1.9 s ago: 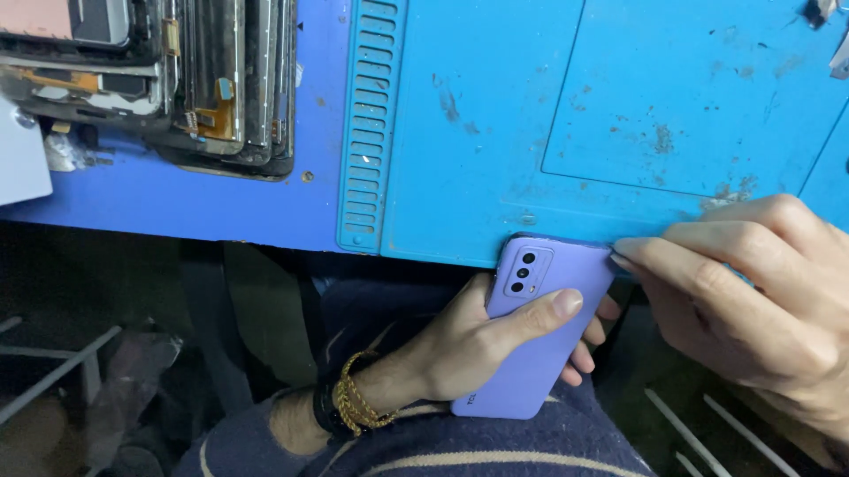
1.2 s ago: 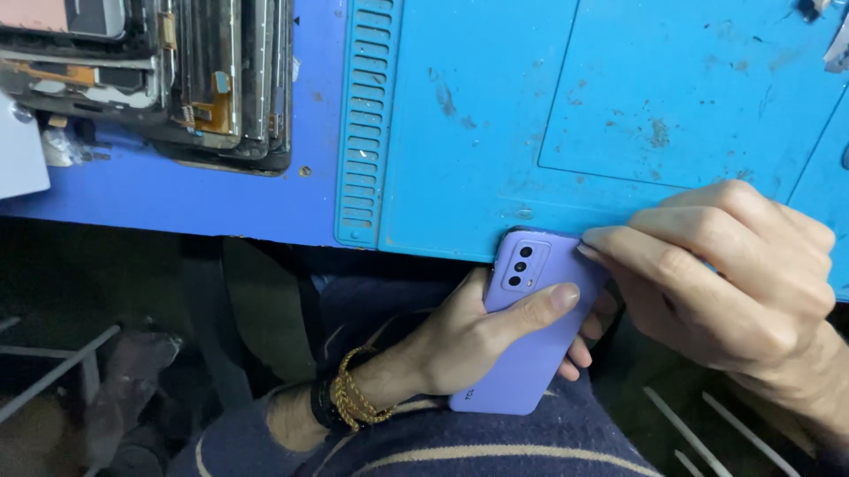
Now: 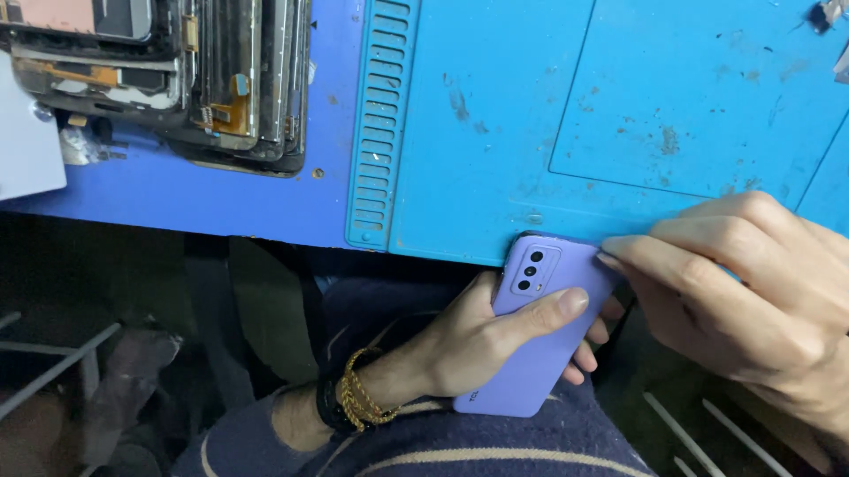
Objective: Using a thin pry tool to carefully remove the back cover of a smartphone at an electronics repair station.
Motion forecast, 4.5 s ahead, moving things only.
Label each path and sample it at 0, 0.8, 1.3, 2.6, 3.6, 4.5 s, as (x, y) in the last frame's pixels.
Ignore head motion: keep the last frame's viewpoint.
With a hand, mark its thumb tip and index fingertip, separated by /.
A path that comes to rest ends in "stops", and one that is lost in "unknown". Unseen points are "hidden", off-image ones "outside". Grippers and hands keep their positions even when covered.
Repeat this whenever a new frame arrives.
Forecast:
right hand: (630, 251)/(620, 242) (617, 245)/(610, 234) (624, 245)/(624, 237) (615, 248)/(618, 241) (611, 243)/(613, 243) (626, 258)/(621, 247)

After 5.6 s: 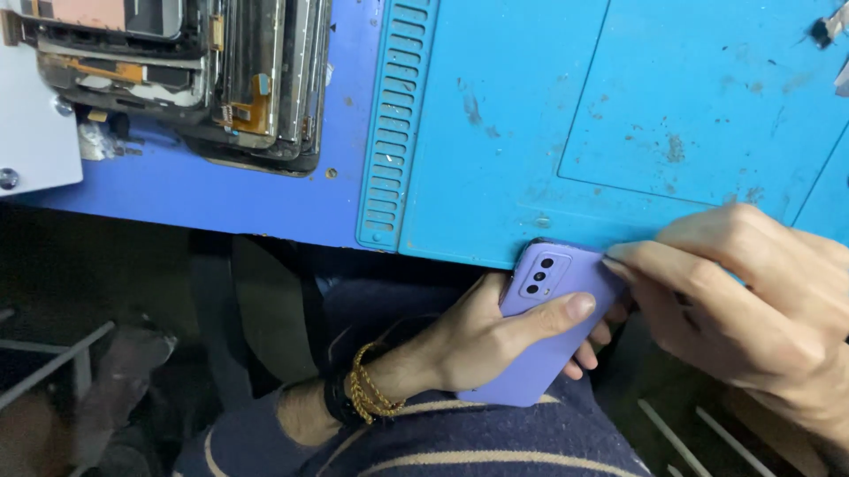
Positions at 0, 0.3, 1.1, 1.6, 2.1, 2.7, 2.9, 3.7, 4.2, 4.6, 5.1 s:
small thin pry tool: (604, 254) (611, 253) (592, 248) (596, 249) (579, 247) (586, 249) (599, 254) (611, 255) (604, 251) (561, 244) (560, 244)
right hand: (627, 258)/(630, 249) (633, 255)/(640, 247) (612, 249)/(619, 239) (624, 253)/(623, 240) (594, 248)/(605, 237) (610, 252)/(612, 236) (621, 262)/(624, 247) (631, 258)/(641, 249) (625, 256)/(629, 245) (581, 248)/(588, 236) (576, 245)/(584, 234)

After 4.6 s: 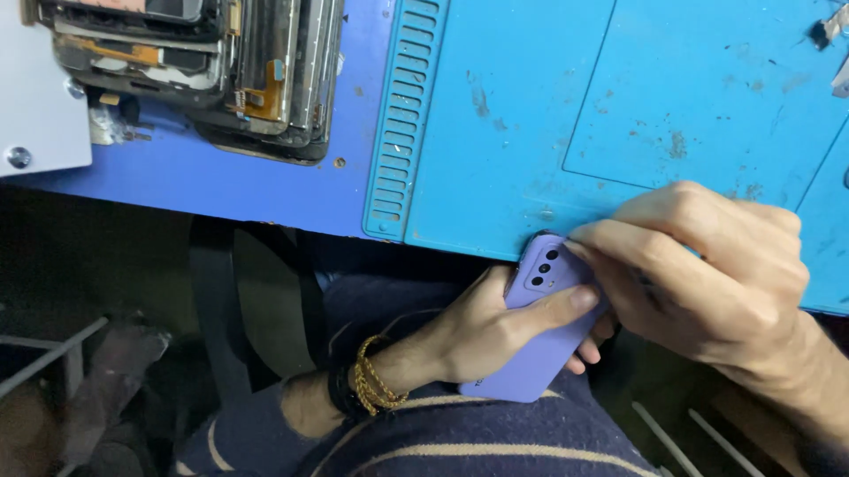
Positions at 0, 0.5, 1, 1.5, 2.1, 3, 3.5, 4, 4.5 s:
small thin pry tool: (566, 238) (565, 239) (565, 240) (573, 244) (551, 235) (563, 236) (567, 237) (565, 239) (591, 247)
right hand: (586, 243)/(594, 230) (581, 240)/(590, 229) (586, 245)/(593, 227) (595, 243)/(604, 233) (573, 237)/(580, 222) (585, 237)/(590, 223) (589, 237)/(595, 222) (592, 238)/(592, 226) (613, 245)/(618, 235)

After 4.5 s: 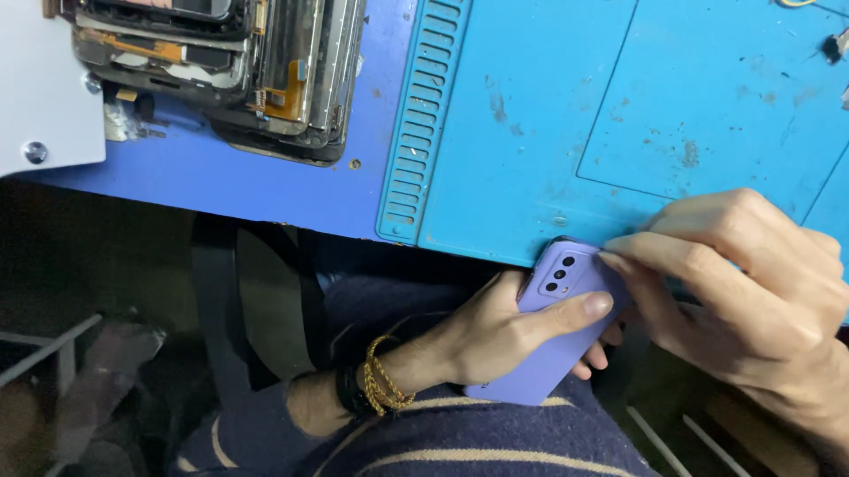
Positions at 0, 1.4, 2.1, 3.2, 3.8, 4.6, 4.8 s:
small thin pry tool: (601, 249) (590, 247) (589, 246) (606, 253) (609, 252) (616, 257) (589, 245)
right hand: (623, 247)/(629, 237) (613, 241)/(619, 235) (614, 246)/(621, 236) (633, 263)/(631, 246) (633, 266)/(637, 247) (607, 250)/(620, 241) (605, 248)/(619, 235)

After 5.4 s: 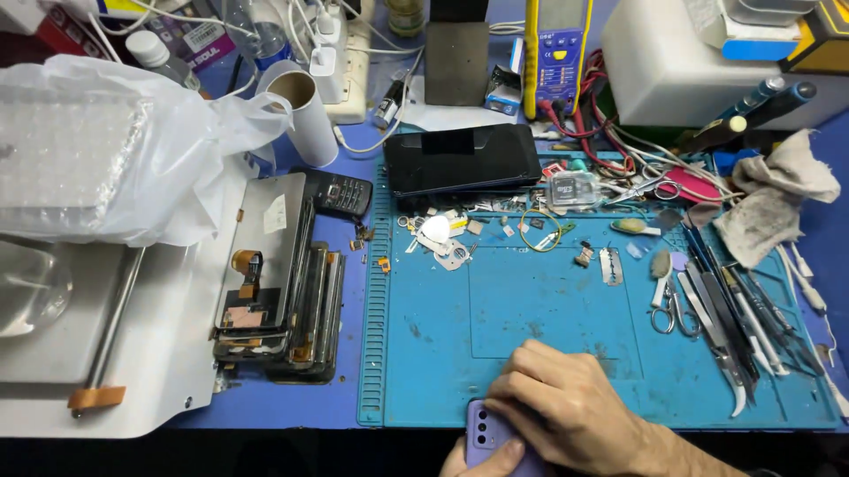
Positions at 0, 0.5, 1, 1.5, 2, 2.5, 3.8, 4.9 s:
purple smartphone: (505, 457) (514, 459) (513, 459) (515, 464) stops
left hand: (512, 443)/(525, 403) (523, 439)/(538, 418) (525, 441)/(542, 425) (524, 443)/(539, 421) (529, 444)/(549, 447) (526, 442)/(547, 445) (529, 450)/(544, 430) (527, 450)/(547, 445)
right hand: (499, 408)/(507, 400) (519, 408)/(524, 398) (531, 410)/(534, 400) (509, 409)/(514, 399) (519, 410)/(522, 400) (534, 413)/(536, 405) (508, 414)/(516, 406) (516, 416)/(525, 411)

